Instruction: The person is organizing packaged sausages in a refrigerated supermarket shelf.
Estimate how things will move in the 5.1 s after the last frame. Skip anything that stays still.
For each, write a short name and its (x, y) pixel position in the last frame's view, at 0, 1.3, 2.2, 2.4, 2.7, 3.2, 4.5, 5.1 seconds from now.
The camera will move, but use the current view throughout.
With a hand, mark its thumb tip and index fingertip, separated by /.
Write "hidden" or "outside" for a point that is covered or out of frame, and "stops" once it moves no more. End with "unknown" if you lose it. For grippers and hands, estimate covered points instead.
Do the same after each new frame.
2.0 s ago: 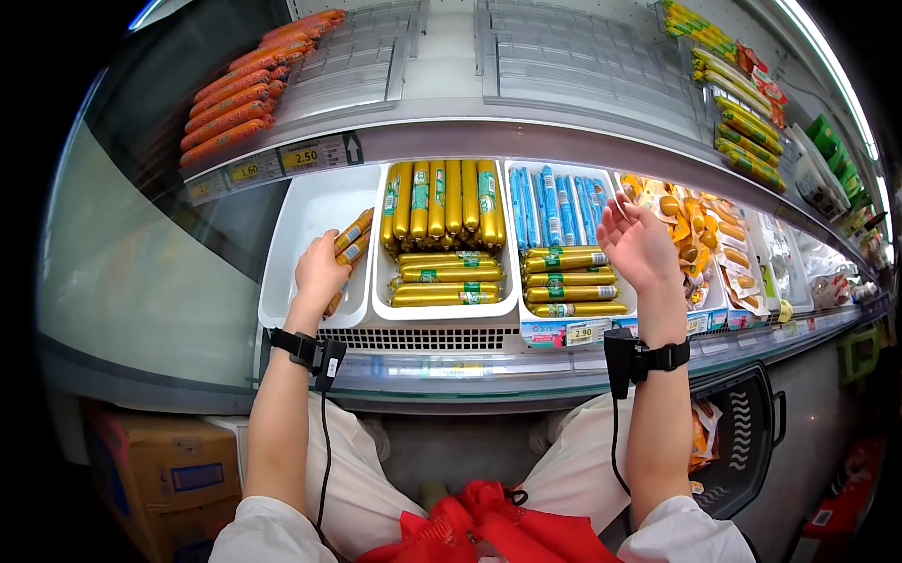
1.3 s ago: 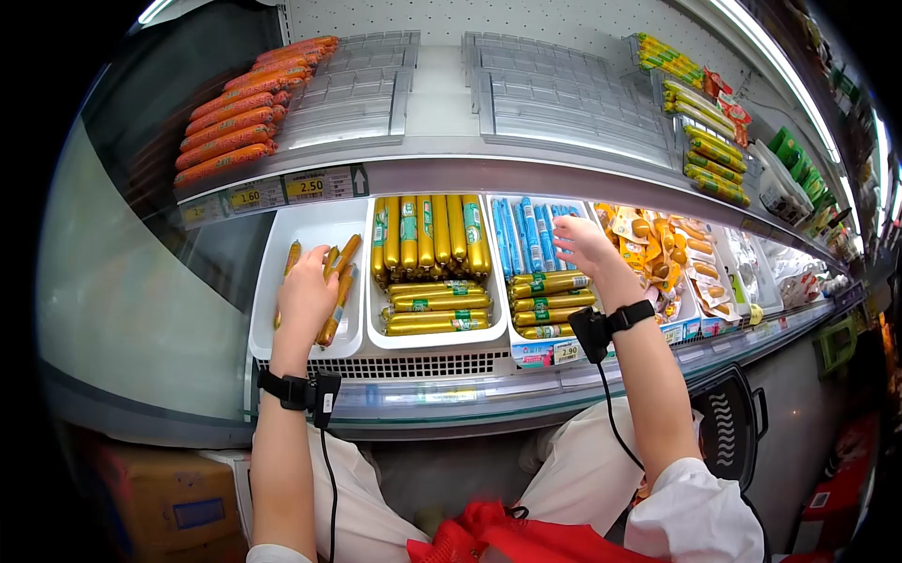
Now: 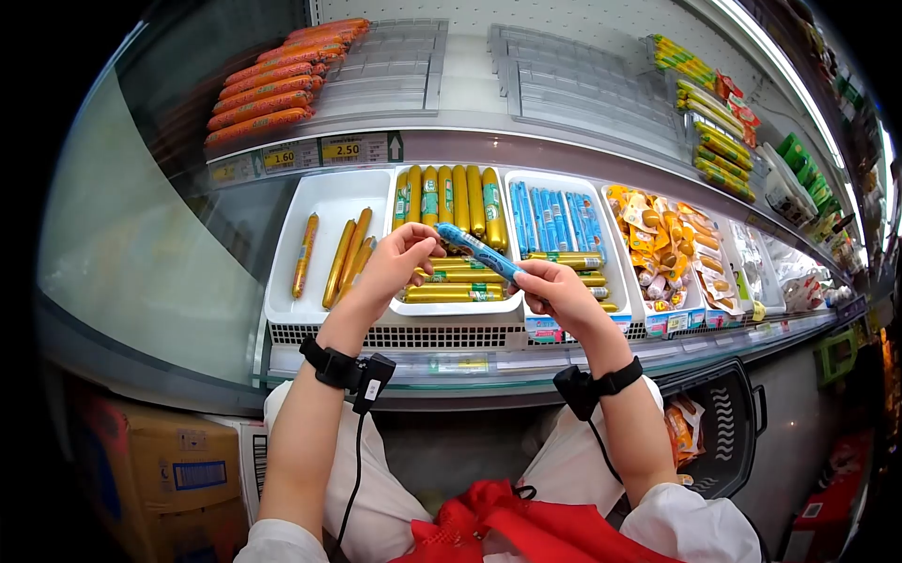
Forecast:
blue-wrapped sausage: (479, 252) (486, 310) (466, 231) (479, 129) (401, 88) (382, 105) (391, 102) (391, 102)
left hand: (437, 235)/(440, 238) (494, 320)/(494, 311) (398, 215)/(405, 202) (344, 191)/(355, 177) (324, 186)/(336, 179) (322, 184)/(334, 177) (424, 247)/(430, 243) (543, 227)/(527, 210)
right hand: (518, 270)/(508, 269) (521, 258)/(501, 264) (547, 239)/(535, 236) (576, 157)/(556, 152) (466, 64)/(461, 73) (442, 98)/(448, 97) (639, 234)/(632, 228) (685, 230)/(681, 221)

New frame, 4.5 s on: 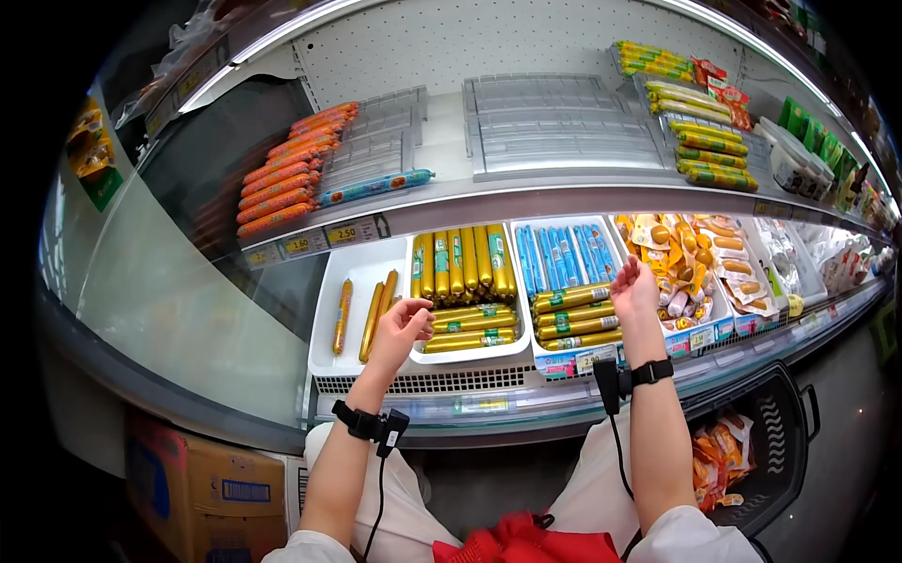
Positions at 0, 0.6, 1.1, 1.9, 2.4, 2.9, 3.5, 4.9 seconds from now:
blue-wrapped sausage: hidden hidden hidden (558, 256) (511, 313) (492, 314) (506, 314) (472, 320)
blue-wrapped sausage: hidden hidden hidden (565, 240) (501, 307) (476, 302) (473, 299) (411, 289)
left hand: (424, 305)/(430, 300) (548, 266)/(532, 252) (552, 270)/(532, 266) (547, 271)/(532, 284) (492, 350)/(483, 345) (460, 334)/(452, 332) (461, 319)/(470, 340) (443, 304)/(453, 300)
right hand: (638, 255)/(630, 250) (681, 241)/(676, 232) (676, 237)/(670, 229) (657, 232)/(647, 224) (542, 252)/(541, 269) (528, 269)/(532, 280) (545, 264)/(539, 257) (490, 329)/(480, 324)

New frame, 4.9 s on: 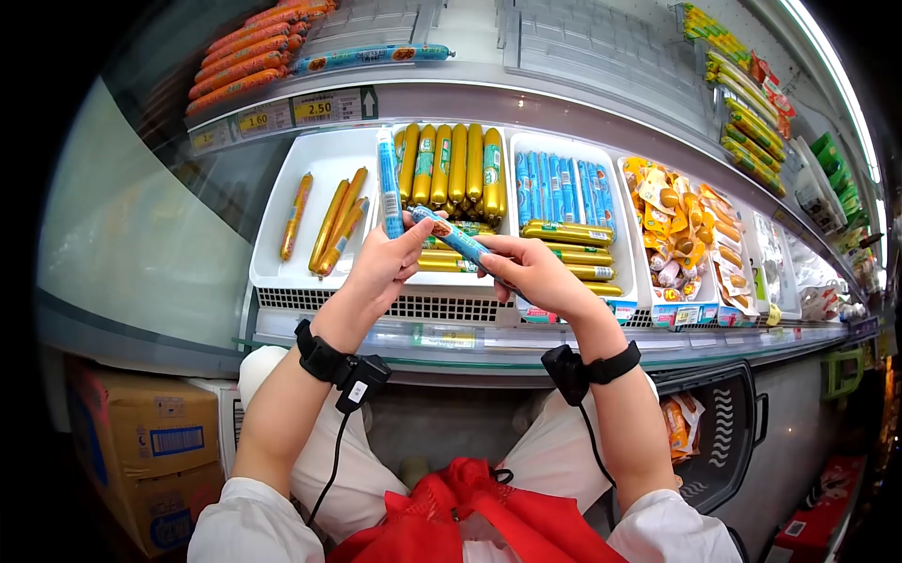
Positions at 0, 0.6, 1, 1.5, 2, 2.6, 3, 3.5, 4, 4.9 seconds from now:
blue-wrapped sausage: (457, 239) (487, 55) (374, 41) stops
blue-wrapped sausage: (390, 190) (380, 217) (373, 210) (371, 206) (374, 206) (374, 204) (407, 208) (404, 233) (467, 203) (451, 218)
left hand: (430, 214)/(439, 211) (404, 217)/(405, 231) (402, 218)/(399, 233) (400, 219)/(398, 232) (405, 221)/(400, 237) (399, 216)/(402, 230) (399, 212)/(427, 217) (445, 236)/(446, 216) (389, 187)/(397, 182) (409, 206)/(411, 179)
right hand: (484, 256)/(469, 247) (557, 97)/(538, 73) (412, 29)/(415, 24) (412, 21)/(412, 21) (474, 5)/(464, 30) (472, 2)/(465, 22) (468, 184)/(463, 183) (487, 219)/(469, 226) (541, 215)/(529, 196) (505, 245)/(505, 225)

